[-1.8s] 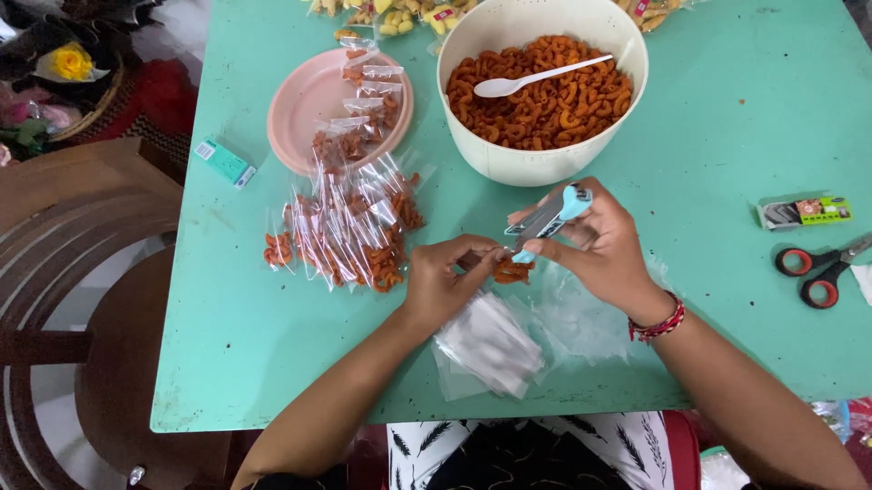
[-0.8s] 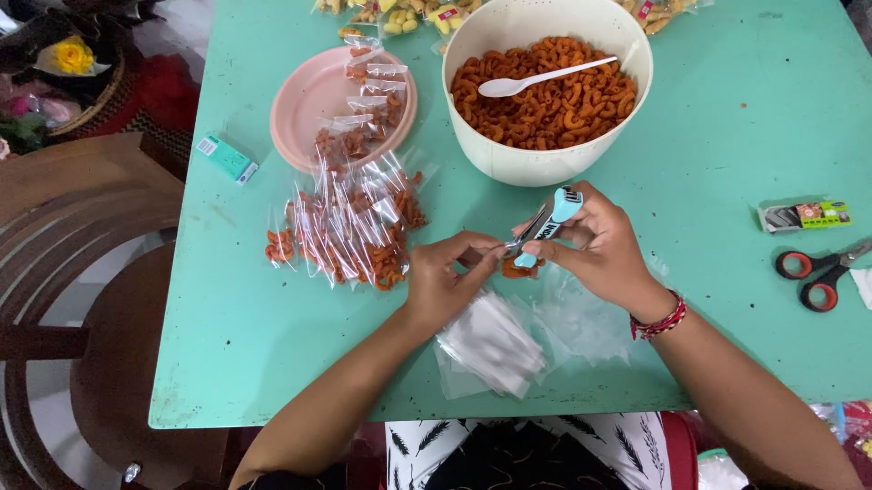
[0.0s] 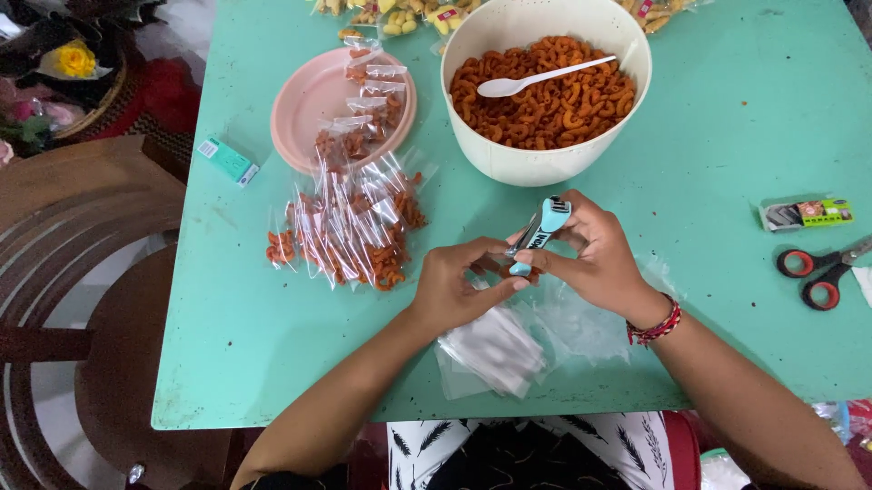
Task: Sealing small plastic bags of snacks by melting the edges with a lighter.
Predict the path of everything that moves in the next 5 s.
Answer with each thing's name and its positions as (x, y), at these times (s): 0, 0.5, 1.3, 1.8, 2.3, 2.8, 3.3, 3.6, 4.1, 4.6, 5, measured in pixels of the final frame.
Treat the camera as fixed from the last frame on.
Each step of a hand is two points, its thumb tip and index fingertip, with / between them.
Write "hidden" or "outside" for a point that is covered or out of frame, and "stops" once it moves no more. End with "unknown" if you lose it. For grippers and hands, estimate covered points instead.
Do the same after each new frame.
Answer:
light blue stapler: (538, 233) (532, 245) (538, 240) (541, 225) (537, 228) (540, 231) (538, 235) (537, 239) (534, 247) (533, 251) (548, 233)
small clear bag of orange snacks: (519, 269) (513, 281) (517, 282) (494, 269) (486, 266) (491, 269) (492, 275) (493, 278) (491, 285) (489, 287) (496, 273)
left hand: (530, 283)/(516, 255) (525, 290)/(505, 272) (541, 303)/(516, 277) (509, 271)/(506, 250) (510, 259)/(503, 254) (512, 274)/(505, 256) (519, 283)/(511, 274) (522, 284)/(510, 275) (521, 290)/(506, 284) (522, 291)/(507, 291) (523, 286)/(516, 262)
right hand: (517, 258)/(535, 232) (511, 270)/(524, 245) (517, 268)/(534, 242) (526, 254)/(544, 220) (518, 258)/(533, 217) (521, 259)/(537, 229) (519, 263)/(532, 232) (519, 267)/(530, 236) (514, 276)/(527, 247) (514, 276)/(528, 254) (525, 257)/(543, 238)

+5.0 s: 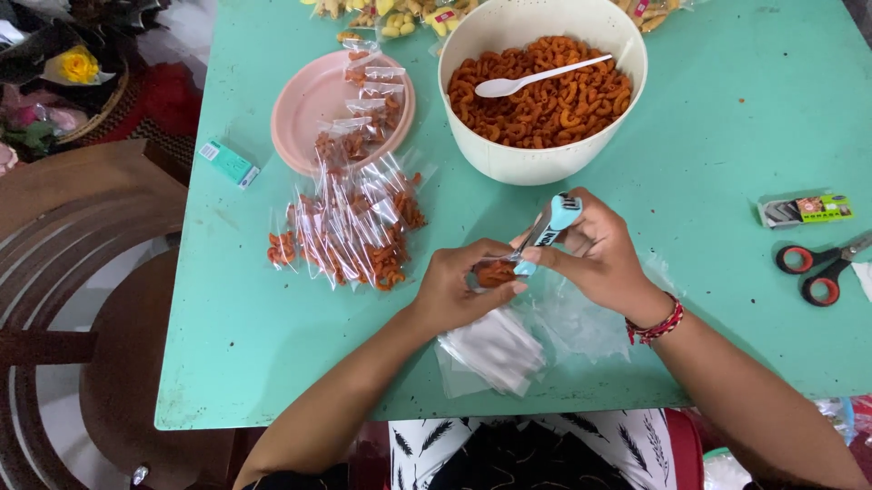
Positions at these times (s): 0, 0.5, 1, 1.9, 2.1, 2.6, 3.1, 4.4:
light blue stapler: (546, 230) (556, 214) (543, 226) (530, 232) (524, 239) (527, 237) (534, 229) (526, 234)
left hand: (522, 284)/(515, 260) (514, 268)/(508, 265) (512, 270)/(501, 284) (514, 272)/(499, 292) (516, 269)/(496, 289) (519, 272)/(490, 293) (518, 273)/(494, 290) (524, 287)/(507, 282)
right hand: (523, 255)/(541, 235) (538, 234)/(557, 203) (521, 250)/(537, 213) (513, 255)/(525, 227) (510, 261)/(518, 230) (511, 259)/(519, 226) (516, 253)/(528, 222) (512, 259)/(515, 224)

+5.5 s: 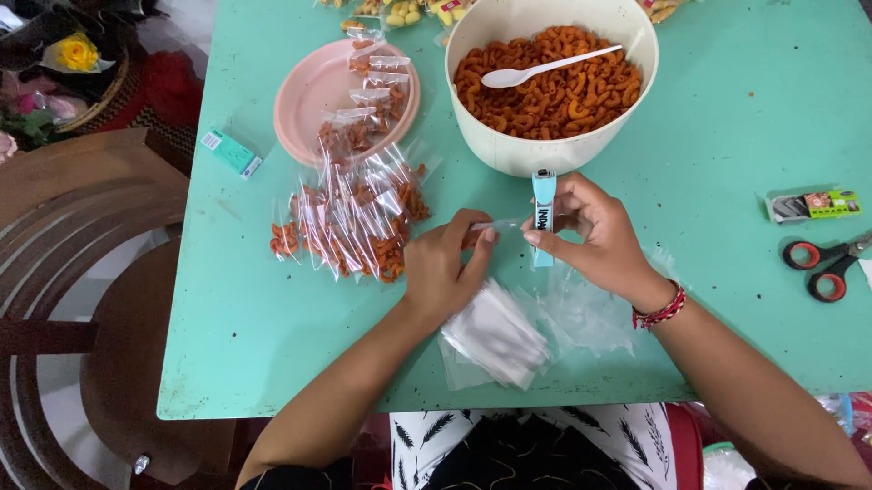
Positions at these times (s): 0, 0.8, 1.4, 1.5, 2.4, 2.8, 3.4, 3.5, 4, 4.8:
light blue stapler: (544, 216) (518, 237) (505, 246) (517, 236) (545, 209) (546, 211) (555, 204) (552, 204) (549, 206) (591, 198)
small clear bag of orange snacks: (283, 237) (283, 237) (283, 237) (283, 237) (283, 237) (283, 237) (283, 237) (283, 237) (258, 238) (494, 214)
left hand: (489, 230)/(487, 227) (491, 238)/(479, 225) (500, 250)/(489, 224) (514, 258)/(497, 231) (530, 299)/(506, 263) (390, 182)/(355, 147) (270, 263)/(246, 217) (284, 262)/(256, 215) (279, 250)/(240, 211) (509, 229)/(481, 193)
right hand: (528, 236)/(537, 207) (514, 258)/(518, 227) (512, 269)/(507, 239) (516, 254)/(516, 222) (533, 225)/(546, 194) (534, 223)/(547, 194) (540, 216)/(556, 188) (541, 216)/(555, 190) (534, 219)/(550, 190) (561, 196)/(563, 190)

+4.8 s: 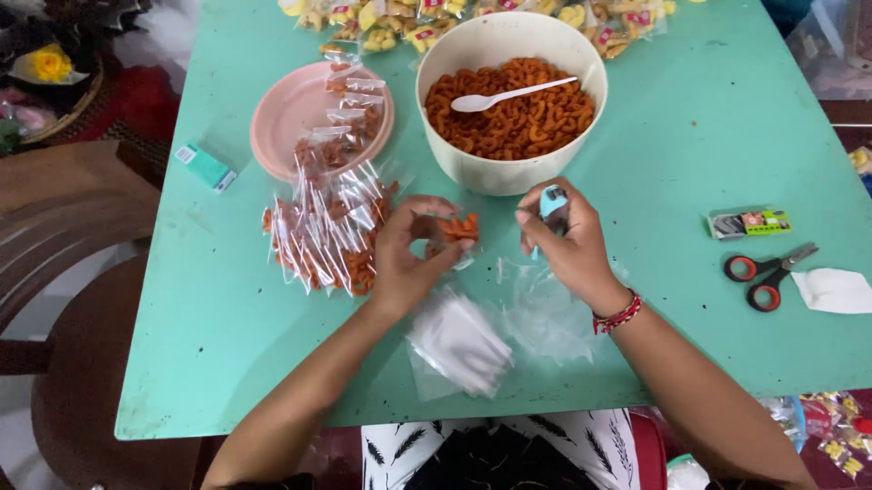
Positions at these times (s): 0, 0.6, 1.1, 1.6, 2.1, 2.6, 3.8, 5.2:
light blue stapler: (550, 215) (546, 225) (575, 212) (584, 215) (585, 219) (578, 218) (545, 227) (526, 234)
small clear bag of orange snacks: (443, 249) (443, 249) (386, 192) (336, 141) (290, 96) hidden (303, 81) (303, 81)
small clear bag of orange snacks: (459, 229) (483, 236) (510, 209) (518, 206) (514, 215) (507, 213) (488, 240) (475, 252)
left hand: (475, 244)/(449, 209) (482, 271)/(465, 215) (464, 258)/(468, 236) (330, 103)/(327, 131) (296, 104)/(293, 97) (318, 89)/(321, 81) (499, 253)/(490, 224) (492, 268)/(486, 249)
right hand: (523, 213)/(525, 208) (509, 228)/(507, 223) (540, 205)/(536, 205) (550, 199)/(548, 207) (545, 206)/(546, 215) (543, 209)/(541, 208) (513, 230)/(507, 230) (490, 237)/(488, 237)

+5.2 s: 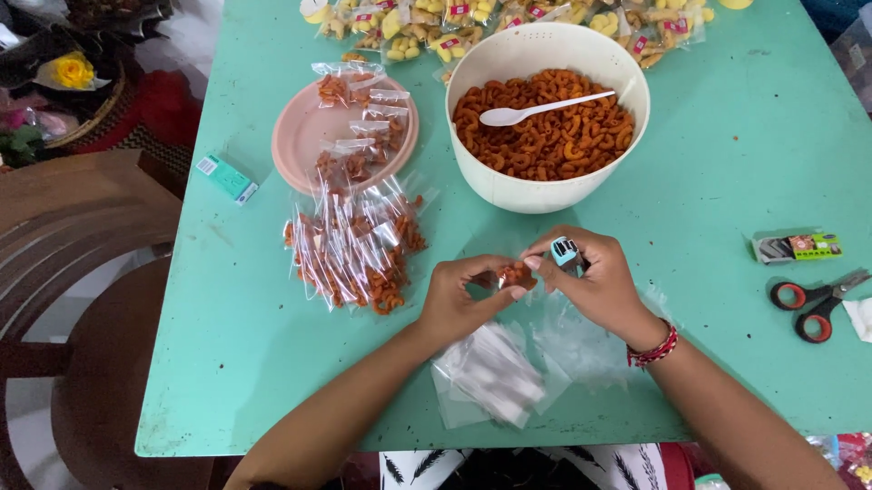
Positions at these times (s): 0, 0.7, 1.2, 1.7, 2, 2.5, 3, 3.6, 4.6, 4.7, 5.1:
light blue stapler: (567, 256) (563, 257) (558, 259) (555, 261) (553, 264) (546, 273) stops
small clear bag of orange snacks: (514, 275) (511, 276) (510, 278) (511, 280) (509, 283) (511, 286) (511, 286) (513, 288) (513, 294) stops
left hand: (527, 290)/(520, 269) (530, 287)/(520, 274) (524, 281)/(523, 276) (526, 286)/(521, 284) (526, 290)/(515, 290) (527, 296)/(510, 300) (530, 295)/(514, 289) stops
right hand: (527, 258)/(524, 258) (526, 260)/(522, 258) (524, 261)/(519, 260) (525, 261)/(516, 263) (520, 266)/(513, 268) (522, 272)/(519, 276) (524, 268)/(518, 274) (522, 267)/(517, 273) (519, 277)/(516, 277) stops

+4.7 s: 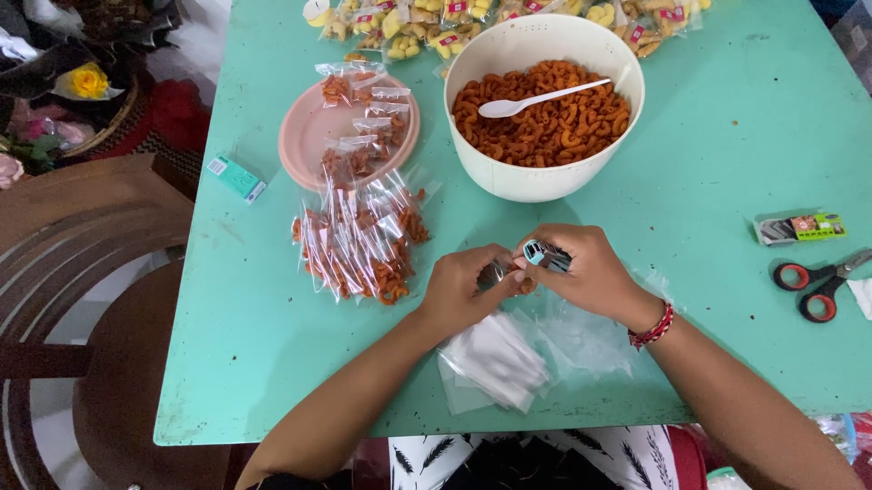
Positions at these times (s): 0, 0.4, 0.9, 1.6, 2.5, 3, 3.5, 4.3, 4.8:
light blue stapler: (545, 256) (544, 257) (543, 257) (548, 252) (571, 237) (580, 235) (568, 237) (546, 258) (543, 258)
small clear bag of orange snacks: (512, 278) (514, 280) (518, 283) (517, 279) (511, 275) (513, 279) (517, 283) (524, 292) (523, 293)
left hand: (524, 277)/(511, 268) (525, 279)/(513, 268) (522, 276)/(516, 269) (522, 264)/(517, 269) (508, 252)/(511, 257) (512, 261)/(516, 266) (523, 271)/(522, 273) stops
right hand: (520, 261)/(515, 261) (520, 260)/(516, 256) (516, 263)/(523, 262) (521, 253)/(516, 255) (540, 228)/(548, 248) (543, 229)/(544, 225) (538, 236)/(532, 243) (509, 261)/(515, 268) (505, 268)/(517, 272)

